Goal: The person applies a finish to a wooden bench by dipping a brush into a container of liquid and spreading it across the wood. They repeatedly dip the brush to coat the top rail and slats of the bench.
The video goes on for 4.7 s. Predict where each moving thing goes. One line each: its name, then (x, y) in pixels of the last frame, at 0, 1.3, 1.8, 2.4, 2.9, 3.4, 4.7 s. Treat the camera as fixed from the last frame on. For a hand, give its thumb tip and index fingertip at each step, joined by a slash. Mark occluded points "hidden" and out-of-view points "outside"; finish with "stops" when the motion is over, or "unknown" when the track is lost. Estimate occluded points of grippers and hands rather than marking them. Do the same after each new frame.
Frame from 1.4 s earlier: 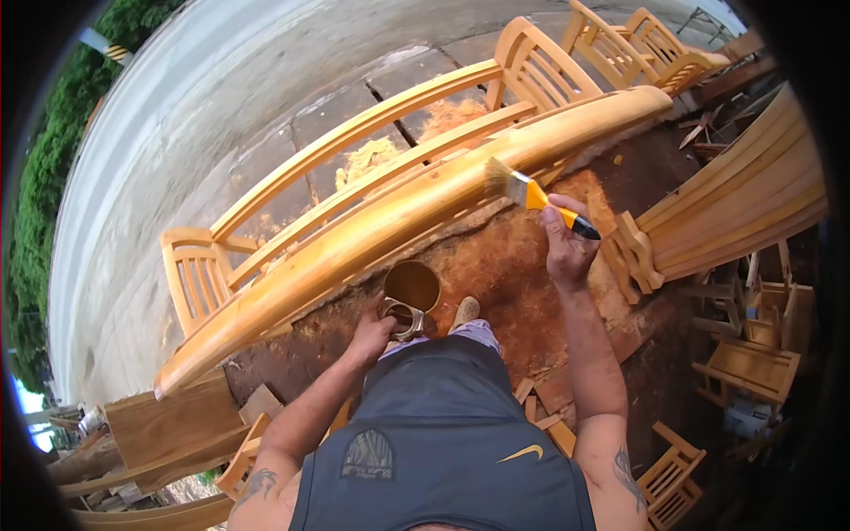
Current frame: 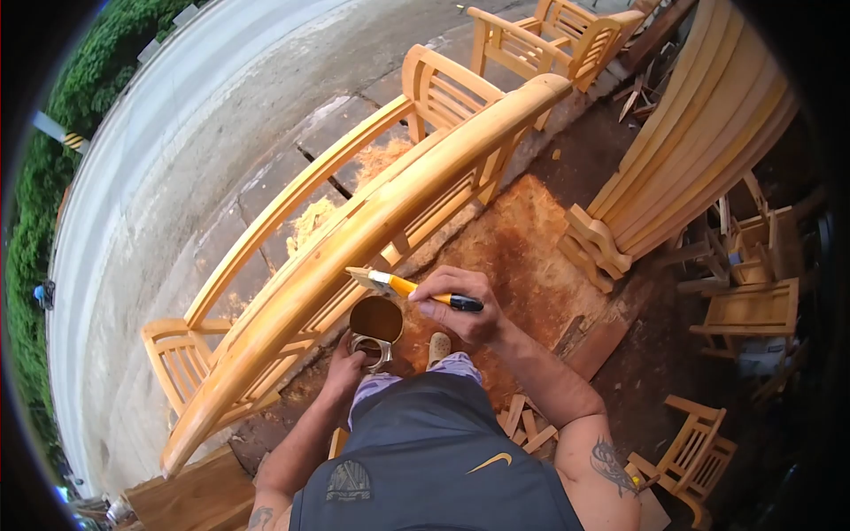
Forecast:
yellow-handled paintbrush: (405, 287) (373, 327) (374, 340) (566, 155) (575, 111) (574, 114) (591, 106)
metal cup with handle: (375, 327) (362, 335) (361, 330) (389, 303) (410, 292) (418, 288) (420, 288)
left hand: (368, 357)/(364, 327) (346, 364)/(345, 329) (350, 359)/(349, 326) (384, 336)/(383, 308) (405, 328)/(402, 302) (411, 322)/(411, 299) (420, 320)/(414, 296)
right hand: (423, 305)/(417, 298) (383, 329)/(382, 320) (395, 353)/(378, 344) (601, 161)/(584, 155) (585, 118)/(581, 111) (587, 123)/(581, 116) (609, 114)/(602, 109)

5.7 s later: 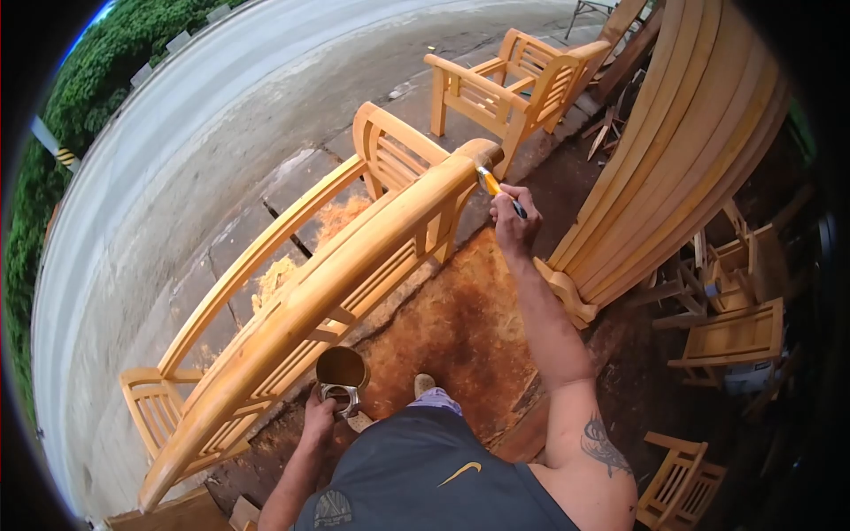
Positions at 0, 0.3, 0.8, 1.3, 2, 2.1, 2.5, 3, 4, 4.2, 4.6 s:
yellow-handled paintbrush: (494, 187) (531, 183) (509, 183) (387, 296) (369, 358) (366, 358) (386, 343) (417, 325) (373, 309) (454, 222) (444, 230)
metal cup with handle: (340, 374) (345, 372) (349, 370) (350, 374) (366, 366) (363, 368) (360, 368) stops
left hand: (335, 403)/(337, 381) (339, 402)/(340, 381) (342, 400)/(341, 377) (343, 402)/(341, 380) (356, 396)/(352, 367) (358, 397)/(353, 365) (350, 398)/(346, 368) (348, 399)/(346, 368) (351, 401)/(351, 376) stops
right hand: (505, 194)/(501, 188) (543, 192)/(536, 185) (530, 186)/(522, 181) (406, 307)/(404, 293) (373, 362)/(378, 354) (367, 363)/(373, 355) (391, 331)/(396, 334) (430, 312)/(431, 313) (384, 324)/(387, 311) (467, 225)/(468, 221) (442, 243)/(450, 234)

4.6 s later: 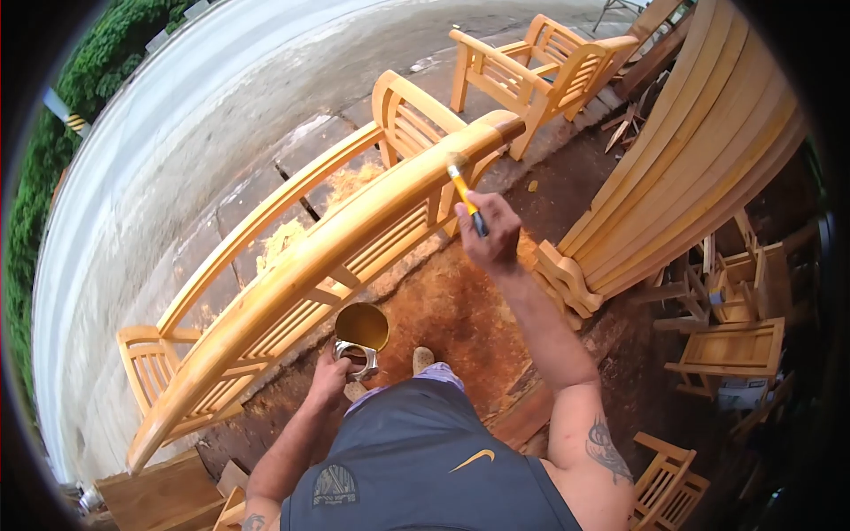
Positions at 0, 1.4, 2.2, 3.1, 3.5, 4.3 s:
yellow-handled paintbrush: (464, 190) (536, 168) (555, 159) (552, 124) (570, 131) (339, 269)
right hand: (460, 202)/(469, 194) (545, 179)/(546, 175) (557, 169)/(558, 164) (572, 109)/(572, 115) (583, 121)/(582, 123) (347, 287)/(345, 280)

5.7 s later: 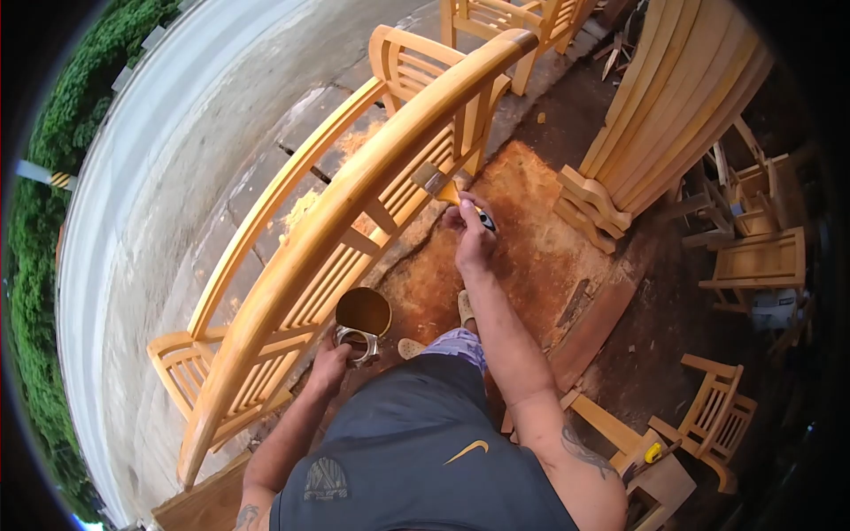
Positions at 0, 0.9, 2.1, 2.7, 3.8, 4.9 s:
yellow-handled paintbrush: (450, 194) (462, 172) (489, 126) (444, 156) (382, 284) (461, 205)
metal cup with handle: (363, 319) (363, 312) (376, 305) (379, 301) (387, 300) (397, 270)
left hand: (351, 351)/(354, 326) (353, 346)/(358, 322) (368, 339)/(367, 313) (372, 332)/(368, 304) (374, 331)/(368, 304) (387, 302)/(381, 276)
right hand: (468, 202)/(460, 195) (481, 177)/(475, 173) (497, 141)/(498, 125) (467, 160)/(460, 151) (382, 284)/(385, 273) (477, 188)/(475, 187)

